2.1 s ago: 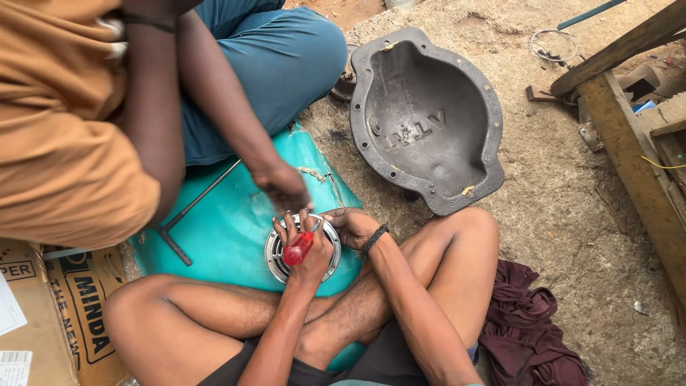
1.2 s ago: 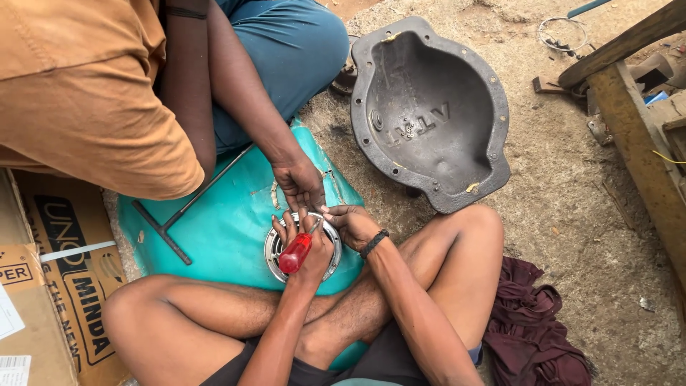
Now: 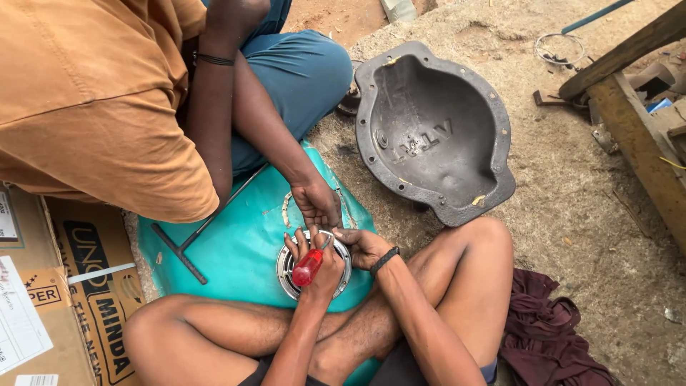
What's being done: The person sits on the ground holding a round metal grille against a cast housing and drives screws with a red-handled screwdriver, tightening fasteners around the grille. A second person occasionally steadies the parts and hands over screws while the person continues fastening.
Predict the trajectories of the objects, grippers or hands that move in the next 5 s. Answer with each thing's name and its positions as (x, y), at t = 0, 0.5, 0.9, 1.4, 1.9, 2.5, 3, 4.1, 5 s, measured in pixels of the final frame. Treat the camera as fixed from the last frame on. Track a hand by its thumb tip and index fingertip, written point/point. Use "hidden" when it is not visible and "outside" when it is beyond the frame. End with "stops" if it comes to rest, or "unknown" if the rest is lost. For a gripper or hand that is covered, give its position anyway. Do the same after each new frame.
red-handled screwdriver: (312, 261) (307, 258) (310, 254) (301, 257) (302, 252) (297, 247) (310, 238) (300, 238) (297, 235)
right hand: (337, 232)/(330, 231) (352, 225)/(350, 220) (420, 143)/(414, 134) (411, 147)/(411, 145) (365, 251)/(368, 246) (351, 254)/(348, 253) (350, 258)/(348, 256) (348, 269)/(336, 270) (343, 269)/(339, 271)

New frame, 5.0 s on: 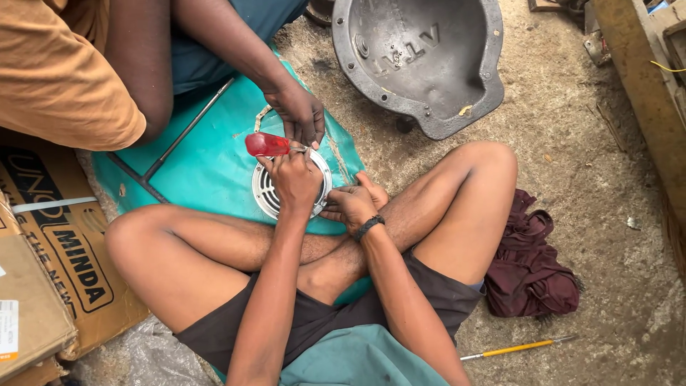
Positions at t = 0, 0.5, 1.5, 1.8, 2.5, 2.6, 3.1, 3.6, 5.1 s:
red-handled screwdriver: (278, 146) (265, 148) (283, 97) (293, 119) stops
yellow-handled screwdriver: (518, 347) (518, 347) (518, 347) (518, 347) (518, 347) (518, 347) (522, 307) (555, 225) (303, 223)
round chrome grille: (292, 183) (291, 186) (294, 184) (296, 184) (310, 181) (322, 171) (320, 166) (307, 171) (294, 183)
left hand: (308, 154)/(300, 149) (305, 154)/(300, 152) (314, 147)/(298, 132) (321, 166)/(301, 143) (520, 303)/(511, 283) (507, 302)/(502, 284) (489, 317)/(490, 311) (524, 290)/(530, 270) (338, 194)/(335, 192)
right hand: (330, 190)/(325, 193) (334, 189)/(324, 194) (334, 189)/(328, 192) (341, 183)/(335, 189) (344, 207)/(354, 199) (345, 201)/(354, 192) (326, 199)/(328, 196) (340, 184)/(344, 178) (336, 185)/(327, 187)

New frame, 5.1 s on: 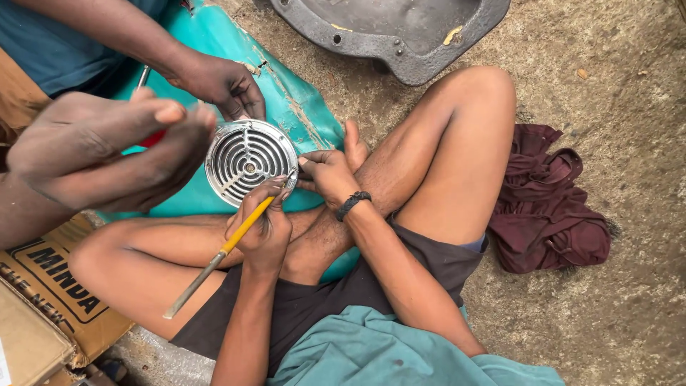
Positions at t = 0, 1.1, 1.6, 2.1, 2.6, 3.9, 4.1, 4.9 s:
yellow-handled screwdriver: (233, 242) (235, 242) (226, 234) (271, 247) (266, 204) (282, 226) (282, 227) (289, 228)
round chrome grille: (251, 164) (248, 163) (248, 166) (251, 157) (254, 159) (270, 158) (272, 157) (277, 149)
left hand: (283, 187)/(276, 187) (281, 183)/(276, 185) (278, 180)/(271, 182) (296, 184)/(288, 183) (299, 177)/(296, 176) (306, 183)/(300, 182) (305, 184)/(299, 183) (303, 189)/(302, 182)
right hand: (299, 157)/(292, 160) (300, 163)/(294, 162) (300, 164)/(294, 163) (302, 167)/(294, 162) (305, 170)/(297, 164) (318, 168)/(310, 169) (319, 166)/(310, 169) (322, 166)/(316, 164)

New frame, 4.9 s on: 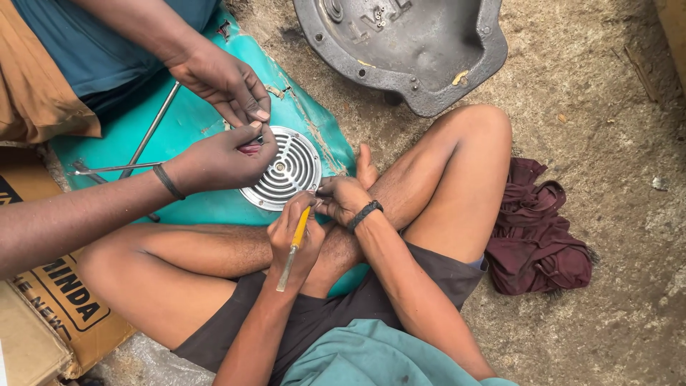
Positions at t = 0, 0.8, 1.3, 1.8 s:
yellow-handled screwdriver: (297, 239) (280, 238) (276, 232) (291, 239)
round chrome grille: (280, 167) (277, 166) (277, 182) (281, 179)

